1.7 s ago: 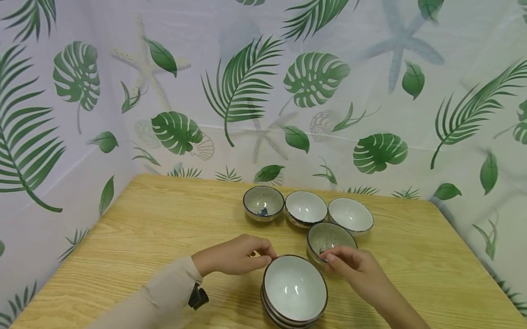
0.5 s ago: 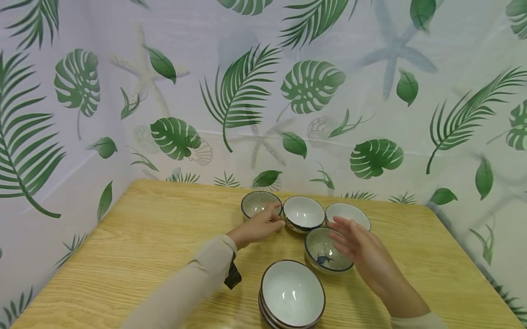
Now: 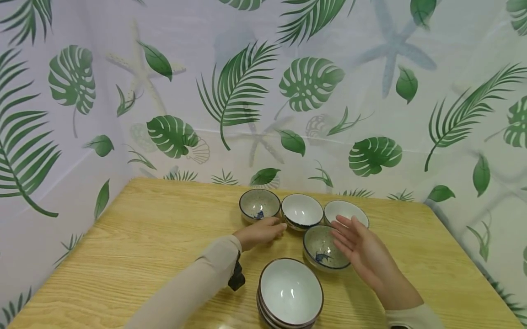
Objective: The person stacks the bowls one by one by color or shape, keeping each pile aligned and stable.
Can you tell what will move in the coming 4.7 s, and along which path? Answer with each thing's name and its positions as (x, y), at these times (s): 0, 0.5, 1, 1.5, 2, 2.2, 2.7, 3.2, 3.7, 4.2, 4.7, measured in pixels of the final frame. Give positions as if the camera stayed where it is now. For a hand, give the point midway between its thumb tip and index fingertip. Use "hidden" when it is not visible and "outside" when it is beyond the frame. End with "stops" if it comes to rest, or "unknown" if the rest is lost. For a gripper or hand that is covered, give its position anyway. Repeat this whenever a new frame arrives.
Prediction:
white bowl with dark patterned rim: (302, 212) (302, 212) (302, 211) (302, 212) (301, 211) (301, 213) (302, 212) (304, 211) (312, 210) (318, 212) (319, 214)
left hand: (290, 217) (294, 218) (299, 218) (299, 217) (299, 218) (299, 219) (298, 216) (300, 215) (302, 213) stops
right hand: (348, 211) (340, 213) (340, 216) (342, 217) (342, 219) (343, 220) (340, 222) (340, 220) (344, 213) (337, 215) (336, 217)

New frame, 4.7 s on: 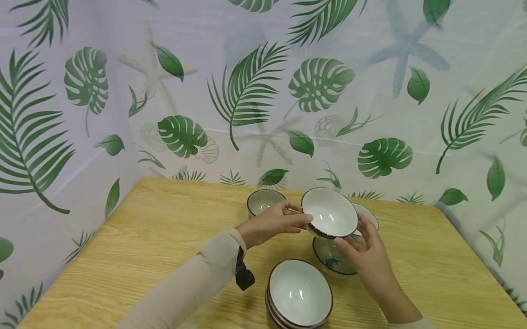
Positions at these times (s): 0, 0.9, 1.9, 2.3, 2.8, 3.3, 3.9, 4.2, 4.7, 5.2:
white bowl with dark patterned rim: (329, 214) (327, 231) (308, 261) (304, 269) (304, 281) (302, 285) stops
left hand: (313, 210) (305, 218) (294, 243) (294, 250) (293, 264) (292, 268) (293, 268) (292, 267) (293, 258) (291, 232)
right hand: (346, 218) (343, 228) (326, 253) (321, 263) (321, 273) (319, 275) (321, 276) (321, 277) (331, 262) (355, 243)

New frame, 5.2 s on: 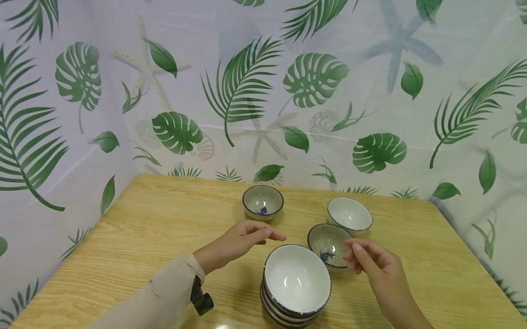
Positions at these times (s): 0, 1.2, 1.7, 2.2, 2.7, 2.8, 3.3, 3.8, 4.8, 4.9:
white bowl with speckled rim: (349, 216) (349, 216) (349, 215) (350, 216) (352, 208) (351, 206) (339, 201) (315, 207) (298, 213) (297, 211)
left hand: (286, 227) (282, 202) (283, 205) (286, 205) (286, 207) (286, 207) (290, 207) (290, 203) (286, 199) (285, 197)
right hand: (349, 237) (375, 217) (365, 218) (364, 218) (367, 209) (365, 207) (356, 200) (335, 205) (322, 208) (324, 207)

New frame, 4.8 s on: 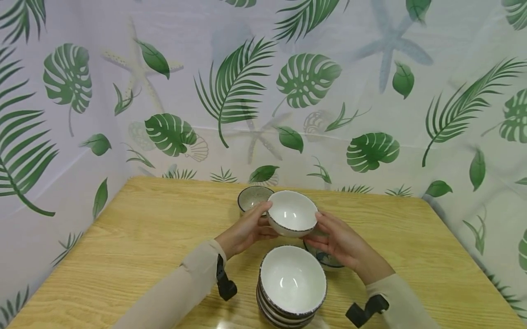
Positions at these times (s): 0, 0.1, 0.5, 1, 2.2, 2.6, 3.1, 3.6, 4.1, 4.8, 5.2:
white bowl with speckled rim: (292, 213) (292, 211) (285, 198) (288, 199) (302, 207) (302, 214) (301, 230) (298, 250) (297, 266) (295, 274) (295, 274)
left hand: (281, 199) (280, 197) (273, 185) (277, 187) (285, 199) (285, 203) (286, 219) (285, 238) (287, 252) (286, 259) (285, 259)
right hand: (317, 208) (319, 206) (321, 203) (309, 204) (327, 207) (321, 213) (321, 229) (320, 246) (319, 259) (316, 266) (317, 266)

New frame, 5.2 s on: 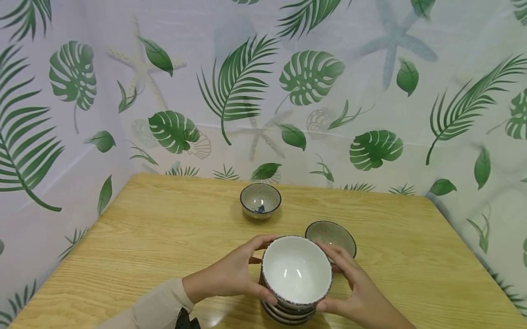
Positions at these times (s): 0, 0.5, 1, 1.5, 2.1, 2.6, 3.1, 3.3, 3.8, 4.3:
gray-green bowl with blue fish design: (332, 239) (332, 239) (332, 239) (332, 239) (332, 239) (330, 242) (325, 238) (317, 231) (306, 223) (300, 217)
left hand: (287, 256) (288, 252) (284, 229) (291, 217) (297, 196) (299, 201) (294, 207) (294, 207) (291, 209) (285, 202)
right hand: (319, 263) (323, 250) (337, 236) (350, 226) (359, 227) (354, 241) (347, 239) (340, 232) (331, 221) (320, 219)

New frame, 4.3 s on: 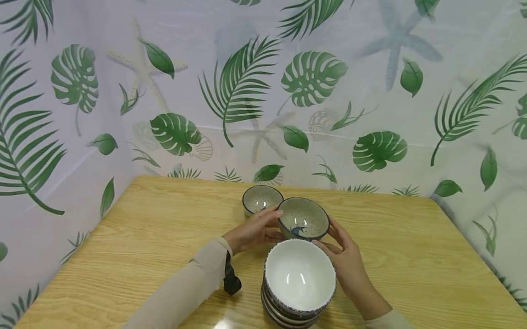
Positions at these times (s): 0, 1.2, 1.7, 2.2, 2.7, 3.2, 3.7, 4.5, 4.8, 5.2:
gray-green bowl with blue fish design: (303, 219) (303, 201) (308, 209) (308, 233) (303, 250) (301, 259) (299, 270) (301, 276) stops
left hand: (288, 204) (286, 190) (291, 199) (290, 220) (286, 234) (286, 242) (286, 251) (286, 255) (286, 255) unknown
right hand: (323, 222) (329, 203) (332, 205) (334, 228) (328, 242) (326, 251) (326, 261) (326, 264) stops

